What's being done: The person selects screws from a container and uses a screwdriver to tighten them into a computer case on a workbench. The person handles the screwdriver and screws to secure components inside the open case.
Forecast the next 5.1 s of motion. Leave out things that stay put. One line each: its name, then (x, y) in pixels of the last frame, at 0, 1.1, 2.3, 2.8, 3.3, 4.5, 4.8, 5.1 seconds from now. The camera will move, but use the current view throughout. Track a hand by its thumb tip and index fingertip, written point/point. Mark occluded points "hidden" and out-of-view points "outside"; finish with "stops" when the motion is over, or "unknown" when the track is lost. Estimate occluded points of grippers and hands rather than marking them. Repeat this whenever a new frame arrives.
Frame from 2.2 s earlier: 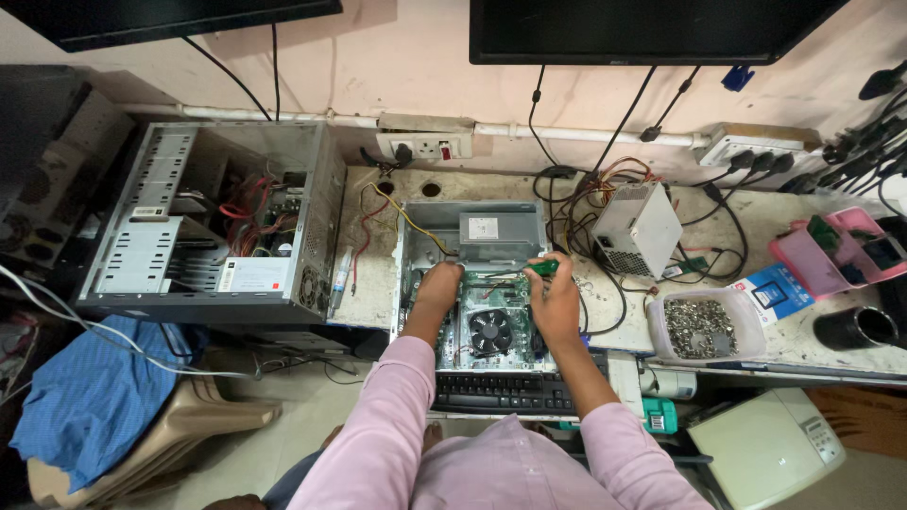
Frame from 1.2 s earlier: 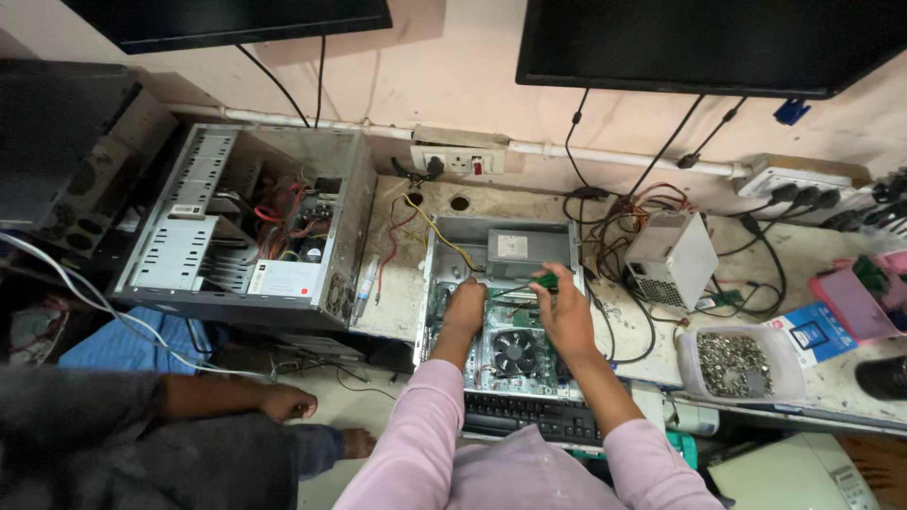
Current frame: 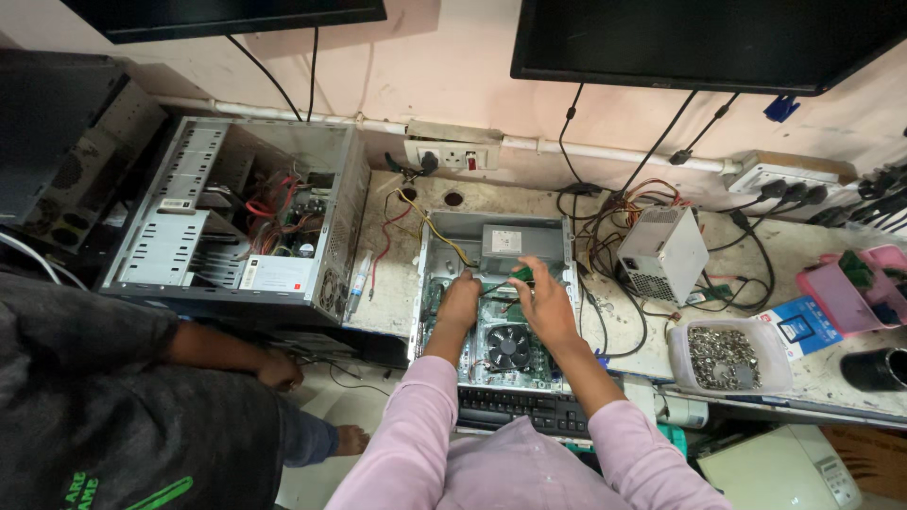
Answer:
green-handled screwdriver: (510, 280) (486, 251) (475, 268) (478, 270) (483, 271) (572, 299) (510, 449) (518, 465)
left hand: (468, 295)/(476, 291) (471, 289)/(475, 280) (478, 281)/(481, 273) (465, 289)/(475, 265) (426, 326)/(443, 305) (426, 328)/(439, 311) (426, 331)/(440, 311) (425, 319)/(434, 310)
right hand: (512, 281)/(522, 259) (476, 261)/(472, 241) (480, 275)/(472, 245) (482, 261)/(472, 240) (479, 260)/(477, 235) (554, 295)/(561, 277) (499, 468)/(494, 452) (479, 500)/(479, 491)

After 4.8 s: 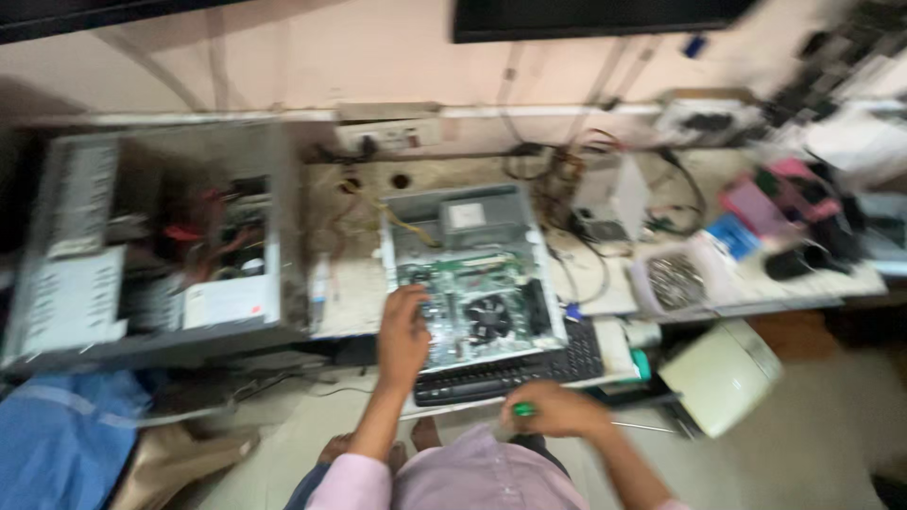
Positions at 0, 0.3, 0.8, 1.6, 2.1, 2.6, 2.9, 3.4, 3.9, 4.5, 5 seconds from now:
green-handled screwdriver: (519, 412) (525, 425) (531, 438) (624, 347) (687, 286) hidden hidden hidden (605, 302) (721, 312) (620, 319)
clear plastic tub of screws: (682, 279) (682, 279) (682, 279) (682, 279) (682, 279) (689, 288) (686, 287) (595, 300) (575, 293) (579, 287) (580, 282)
left hand: (414, 322)/(425, 298) (410, 310)/(418, 299) (418, 309)/(422, 298) (423, 309)/(423, 301) (425, 311)/(426, 303) (424, 311)/(424, 302) (426, 311)/(427, 300) (430, 312)/(428, 302) (562, 323)/(541, 268) (564, 325)/(538, 284) (563, 313)/(546, 283)
right hand: (513, 433)/(505, 419) (492, 468)/(489, 459) (525, 452)/(521, 447) (658, 316)/(685, 303) (666, 294)/(693, 279) (692, 292)/(716, 307) (686, 305)/(692, 313) (620, 311)/(615, 289) (581, 296)/(582, 280) (719, 293)/(703, 277) (664, 322)/(649, 314)

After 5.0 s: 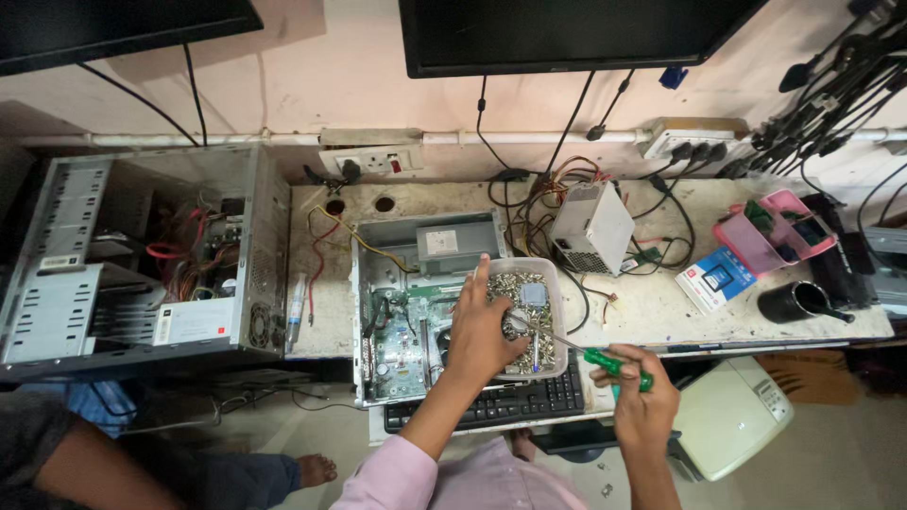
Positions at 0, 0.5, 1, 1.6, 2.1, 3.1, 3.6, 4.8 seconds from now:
green-handled screwdriver: (584, 353) (595, 372) (595, 382) (612, 393) (601, 385) (583, 384) (617, 371) (569, 253)
left hand: (525, 344)/(509, 313) (528, 344)/(509, 311) (532, 338)/(511, 310) (532, 340)/(507, 311) (531, 346)/(507, 318) (529, 345)/(514, 308) (527, 346)/(512, 311) (525, 343)/(533, 300)
right hand: (627, 358)/(616, 349) (611, 391)/(622, 378) (611, 408)/(625, 396) (640, 411)/(641, 407) (618, 401)/(635, 397) (589, 401)/(604, 391) (640, 384)/(665, 376) (577, 229)/(597, 213)

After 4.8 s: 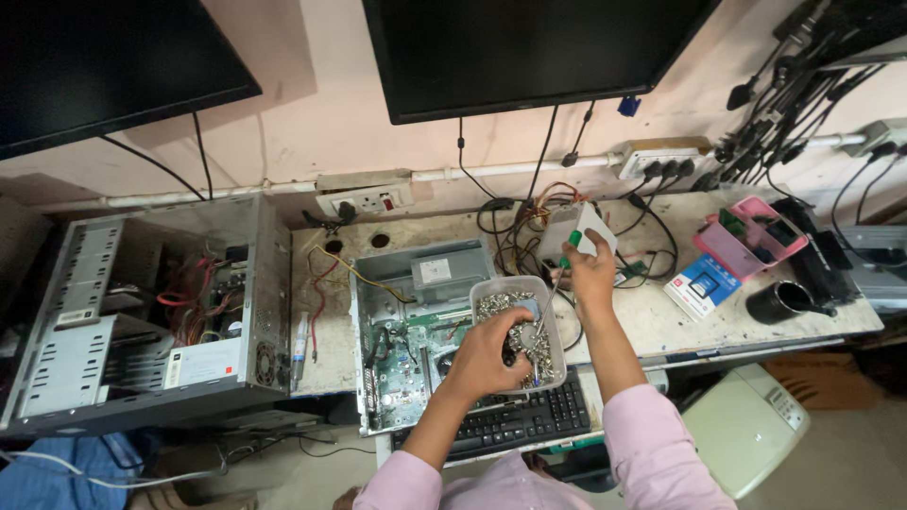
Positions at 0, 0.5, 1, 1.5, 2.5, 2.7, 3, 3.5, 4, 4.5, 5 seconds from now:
green-handled screwdriver: (560, 271) (564, 274) (583, 289) (604, 292) (611, 308) (588, 305) (609, 303) (613, 308) (609, 305) (605, 305) (597, 303)
left hand: (523, 357)/(527, 314) (512, 347)/(529, 316) (529, 359)/(527, 316) (535, 357)/(533, 314) (541, 366)/(537, 327) stops
right hand: (565, 247)/(582, 231) (574, 248)/(599, 227) (601, 272)/(633, 253) (633, 277)/(664, 266) (640, 290)/(660, 273) (627, 299)/(638, 277) (645, 289)/(662, 272) (645, 288)/(644, 277) (586, 309)/(574, 305) (587, 311)/(570, 297) (585, 312)/(565, 305)

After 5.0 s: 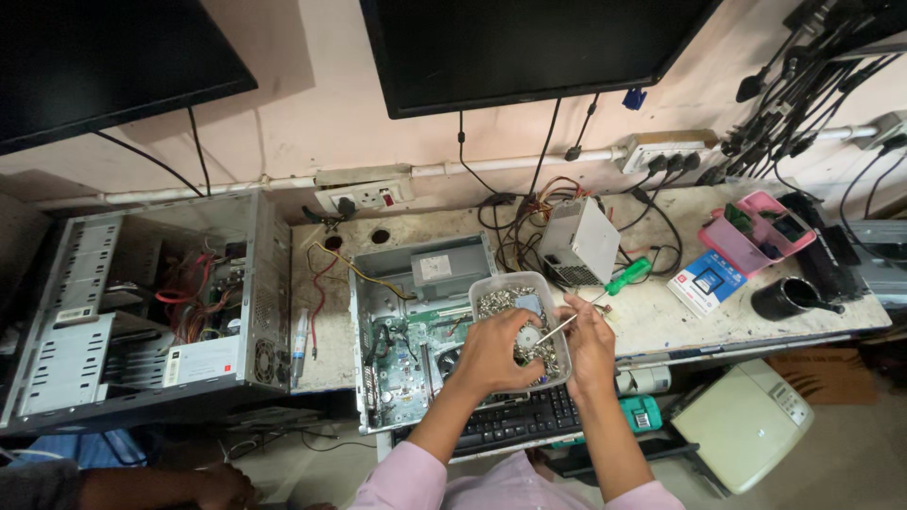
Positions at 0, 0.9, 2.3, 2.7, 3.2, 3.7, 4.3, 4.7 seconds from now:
green-handled screwdriver: (598, 297) (593, 295) (608, 299) (618, 297) (599, 297) (605, 298) (598, 296) (597, 294)
right hand: (586, 307)/(566, 300) (579, 310)/(567, 296) (591, 308)/(580, 303) (604, 305)/(590, 299) (589, 311)/(575, 300) (578, 309)/(577, 312) (575, 308)/(572, 303) (582, 303)/(573, 293)

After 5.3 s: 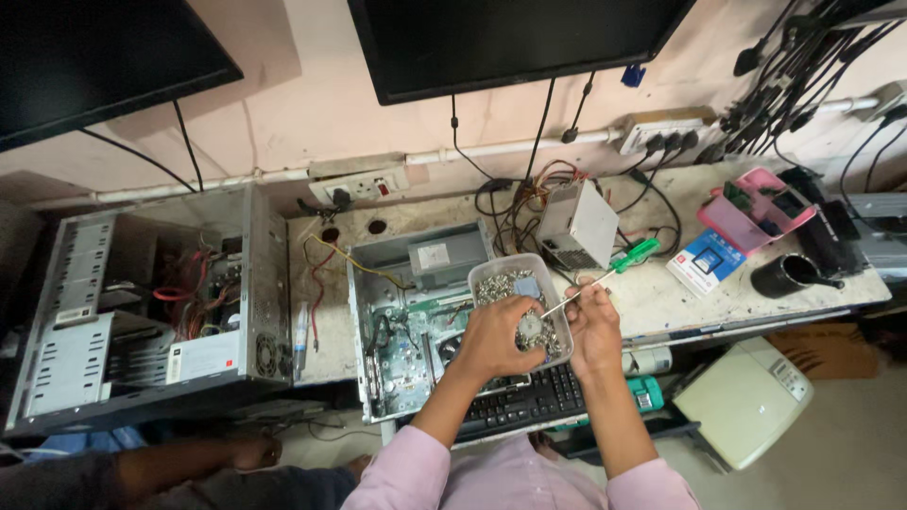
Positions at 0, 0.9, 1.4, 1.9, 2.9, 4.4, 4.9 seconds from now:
green-handled screwdriver: (605, 275) (603, 274) (611, 279) (600, 275) (576, 287) (703, 349) (647, 325)
clear plastic tub of screws: (520, 312) (521, 313) (521, 314) (521, 314) (521, 309) (670, 318) (662, 302)
left hand: (540, 348)/(537, 314) (539, 350)/(538, 313) (538, 351)/(536, 316) (541, 350)/(538, 315) (543, 348)/(537, 307) (412, 362)/(408, 343) (418, 360)/(412, 347)
right hand: (588, 289)/(582, 281) (590, 285)/(581, 278) (605, 286)/(597, 278) (589, 284)/(583, 278) (569, 313)/(580, 326) (688, 323)/(671, 329) (632, 335)/(625, 334)

